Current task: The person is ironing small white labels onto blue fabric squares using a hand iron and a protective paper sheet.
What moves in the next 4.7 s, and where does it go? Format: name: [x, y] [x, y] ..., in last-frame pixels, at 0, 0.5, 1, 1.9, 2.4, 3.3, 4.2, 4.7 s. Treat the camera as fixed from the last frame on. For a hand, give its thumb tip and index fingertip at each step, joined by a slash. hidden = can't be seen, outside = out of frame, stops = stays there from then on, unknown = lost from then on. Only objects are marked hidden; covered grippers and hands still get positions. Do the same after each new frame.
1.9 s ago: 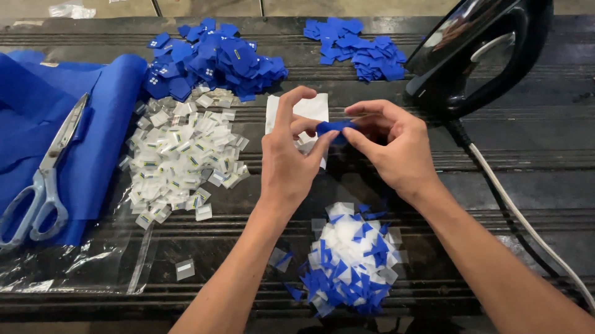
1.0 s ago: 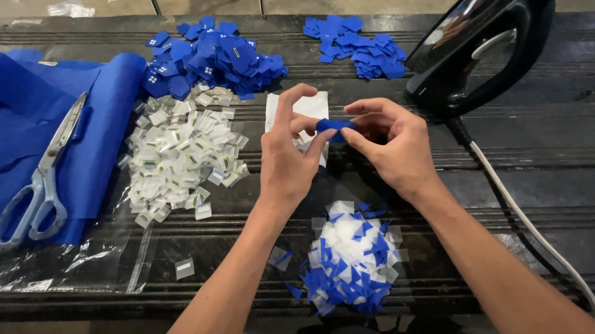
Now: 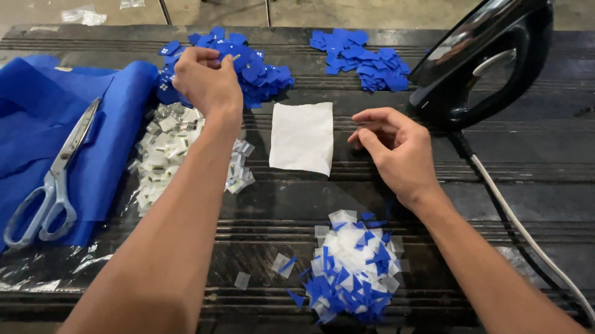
white protective paper sheet: [302, 138] [302, 138] [302, 133] [303, 132] [303, 131] [302, 127] [305, 128] [301, 125]
left hand: [227, 58]/[222, 57] [242, 70]/[241, 77] [330, 143]/[324, 135] [323, 141]/[324, 136] [322, 141]/[325, 136] [325, 145]/[320, 128] [328, 146]/[324, 128] [320, 138]/[320, 127]
right hand: [360, 130]/[352, 122] [361, 131]/[352, 125] [350, 129]/[342, 122] [339, 104]/[353, 83] [338, 107]/[351, 93] [327, 57]/[334, 42] [339, 49]/[337, 54] [361, 134]/[357, 125]

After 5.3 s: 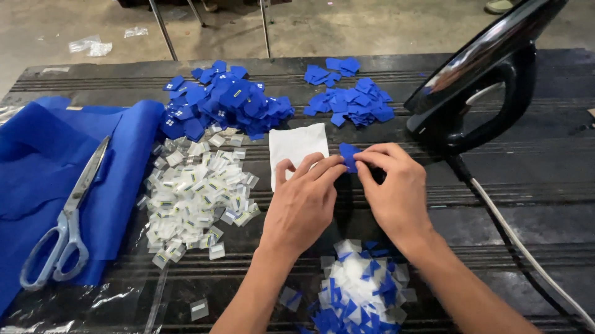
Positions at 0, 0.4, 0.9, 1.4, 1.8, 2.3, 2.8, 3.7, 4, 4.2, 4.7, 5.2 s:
right hand: [359, 160]/[356, 156] [330, 84]/[329, 77] [319, 78]/[326, 67] [319, 69]/[329, 57] [327, 102]/[327, 93] [334, 99]/[337, 106] [319, 77]/[328, 77] [323, 69]/[328, 69] [321, 75]/[324, 70] [326, 70]/[327, 73] [344, 69]/[334, 77] [322, 52]/[327, 66]

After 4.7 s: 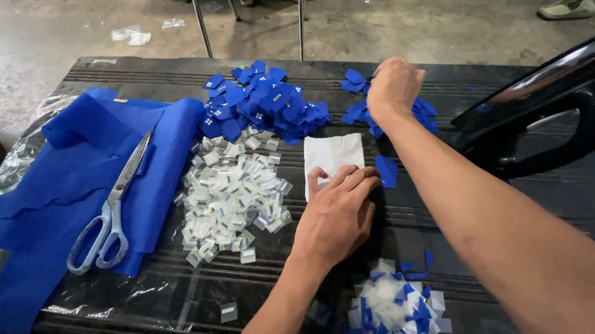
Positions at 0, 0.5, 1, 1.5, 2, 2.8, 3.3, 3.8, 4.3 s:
blue fabric piece: [387, 171] [387, 171] [387, 171] [387, 171] [387, 171] [391, 186] [391, 190] stops
right hand: [386, 77]/[374, 84] [366, 59]/[370, 74] [384, 72]/[373, 70] [421, 154]/[402, 145] [401, 160]/[392, 151] [392, 202]/[397, 197] [433, 176]/[421, 188] [399, 205]/[424, 230] [396, 197]/[397, 180]

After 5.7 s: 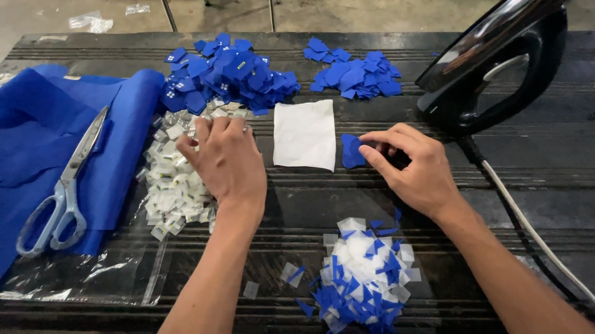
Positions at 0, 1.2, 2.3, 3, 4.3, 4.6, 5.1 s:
small translucent white label: hidden hidden hidden [357, 135] [371, 137] [373, 136] [356, 148]
left hand: [246, 129]/[243, 125] [220, 120]/[229, 95] [363, 148]/[366, 156] [352, 134]/[356, 123] [363, 139]/[368, 135] [366, 136]/[365, 131] [347, 162]/[348, 144]
right hand: [362, 148]/[363, 139] [362, 148]/[363, 138] [356, 165]/[363, 153] [362, 147]/[366, 136] [365, 149]/[371, 139] [375, 143]/[380, 134] [361, 155]/[360, 146]

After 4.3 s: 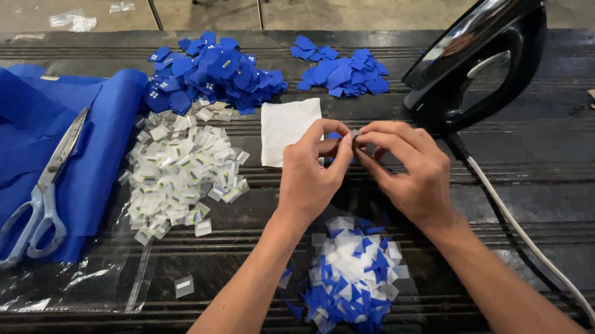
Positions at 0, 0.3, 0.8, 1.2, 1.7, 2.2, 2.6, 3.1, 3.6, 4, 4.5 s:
small translucent white label: [355, 135] [358, 134] [342, 147] stops
left hand: [348, 138]/[353, 133] [351, 135]/[349, 130] [334, 161]/[335, 143] [334, 163]/[333, 143] [336, 164]/[332, 142] [336, 163]/[332, 141] [336, 162]/[332, 141] [335, 164]/[331, 142] [336, 162]/[332, 141] stops
right hand: [350, 148]/[356, 137] [360, 142]/[365, 133] [347, 154]/[346, 145] [345, 157]/[340, 139] [343, 153]/[342, 129] [342, 158]/[342, 129] [342, 158]/[341, 129] [341, 157]/[340, 129] [342, 158]/[340, 128] [342, 158]/[341, 127] [345, 159]/[346, 126]

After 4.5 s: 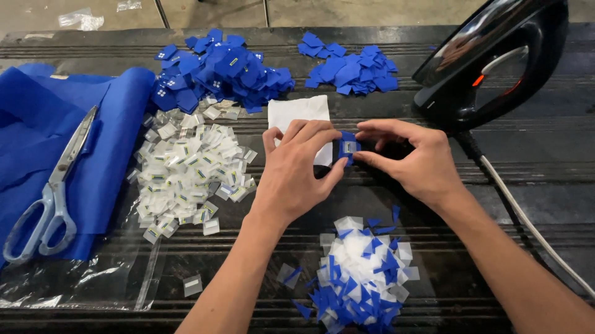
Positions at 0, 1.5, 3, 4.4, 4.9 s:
white protective paper sheet: [300, 130] [354, 143] [353, 149] stops
black hand iron: [493, 62] [493, 62] [493, 62] [473, 147] [462, 149]
left hand: [345, 161]/[341, 136] [347, 151]/[335, 125] [341, 163]/[335, 134] [340, 166]/[334, 138] [339, 166]/[334, 140]
right hand: [354, 157]/[355, 124] [381, 129]/[374, 123] [411, 120]/[419, 124] [435, 87]/[476, 102] [407, 115]/[462, 130]

